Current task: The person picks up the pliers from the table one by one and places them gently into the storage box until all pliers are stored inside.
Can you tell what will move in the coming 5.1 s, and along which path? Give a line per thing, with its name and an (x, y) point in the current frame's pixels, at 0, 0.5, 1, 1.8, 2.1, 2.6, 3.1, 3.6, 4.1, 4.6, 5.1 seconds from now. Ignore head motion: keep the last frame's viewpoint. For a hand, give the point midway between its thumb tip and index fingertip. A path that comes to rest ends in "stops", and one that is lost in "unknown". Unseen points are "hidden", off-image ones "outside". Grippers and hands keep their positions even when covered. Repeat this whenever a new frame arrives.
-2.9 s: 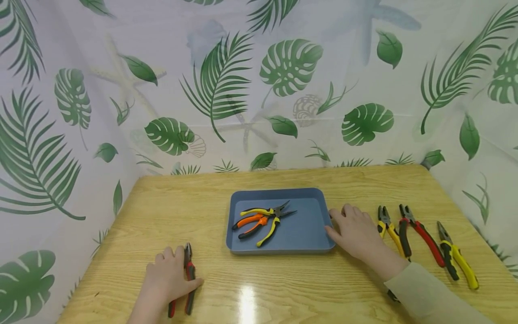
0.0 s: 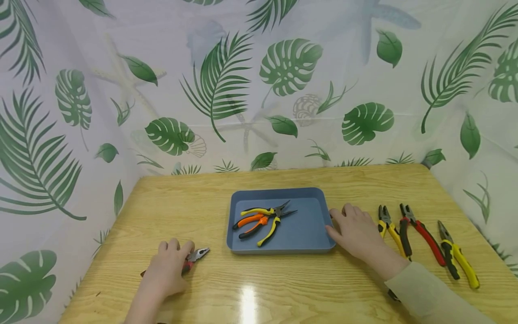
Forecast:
red and black combination pliers: (185, 265) (183, 261) (183, 260) (183, 248) (184, 244) (186, 238) (188, 233) (194, 226) (200, 224) (208, 222) (218, 219)
left hand: (203, 258) (201, 254) (201, 253) (199, 243) (200, 238) (201, 235) (203, 229) (207, 223) (213, 220) (221, 219) (231, 215)

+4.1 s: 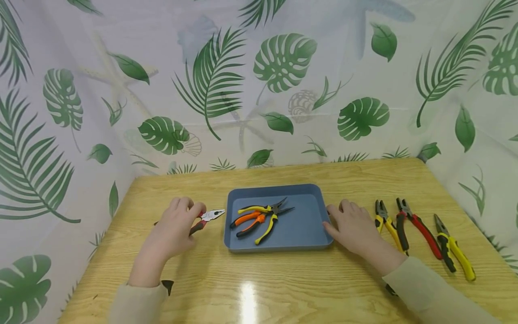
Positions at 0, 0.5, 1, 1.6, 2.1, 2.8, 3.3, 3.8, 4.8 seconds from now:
red and black combination pliers: (197, 223) (204, 221) (215, 218) (222, 216) (227, 217) (231, 212) (237, 211) (246, 211) (259, 212)
left hand: (210, 219) (218, 218) (227, 214) (233, 212) (238, 213) (243, 209) (248, 208) (257, 209) (270, 208)

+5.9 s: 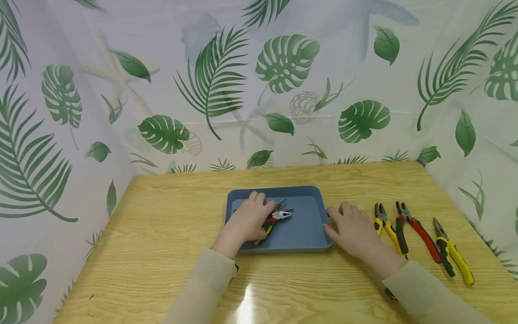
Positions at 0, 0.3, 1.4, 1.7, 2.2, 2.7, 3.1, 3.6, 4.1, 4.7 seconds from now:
left hand: (277, 215) (279, 217) (276, 211) (273, 210) (267, 208) (263, 207) (259, 207) (255, 207) (250, 208) (243, 208)

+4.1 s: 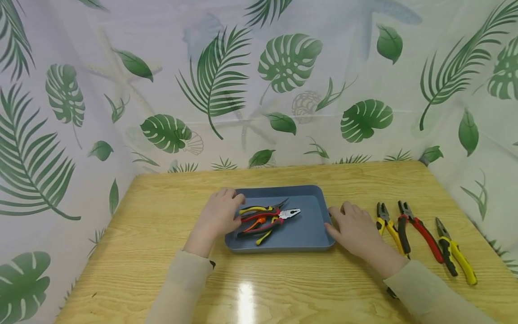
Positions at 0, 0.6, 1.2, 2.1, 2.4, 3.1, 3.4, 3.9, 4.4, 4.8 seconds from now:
left hand: (251, 207) (245, 207) (239, 208) (238, 214) stops

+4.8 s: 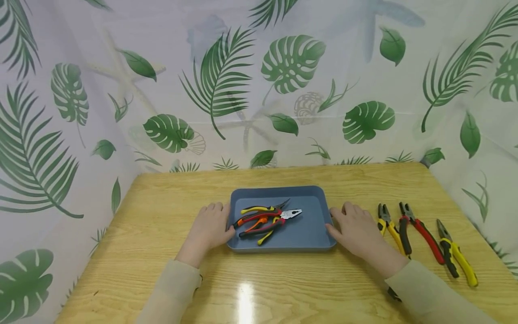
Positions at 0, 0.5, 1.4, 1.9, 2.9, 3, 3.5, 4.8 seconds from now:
right hand: (331, 215) (331, 214) (335, 211) (341, 213) (353, 214) (354, 214) (360, 215) (371, 217)

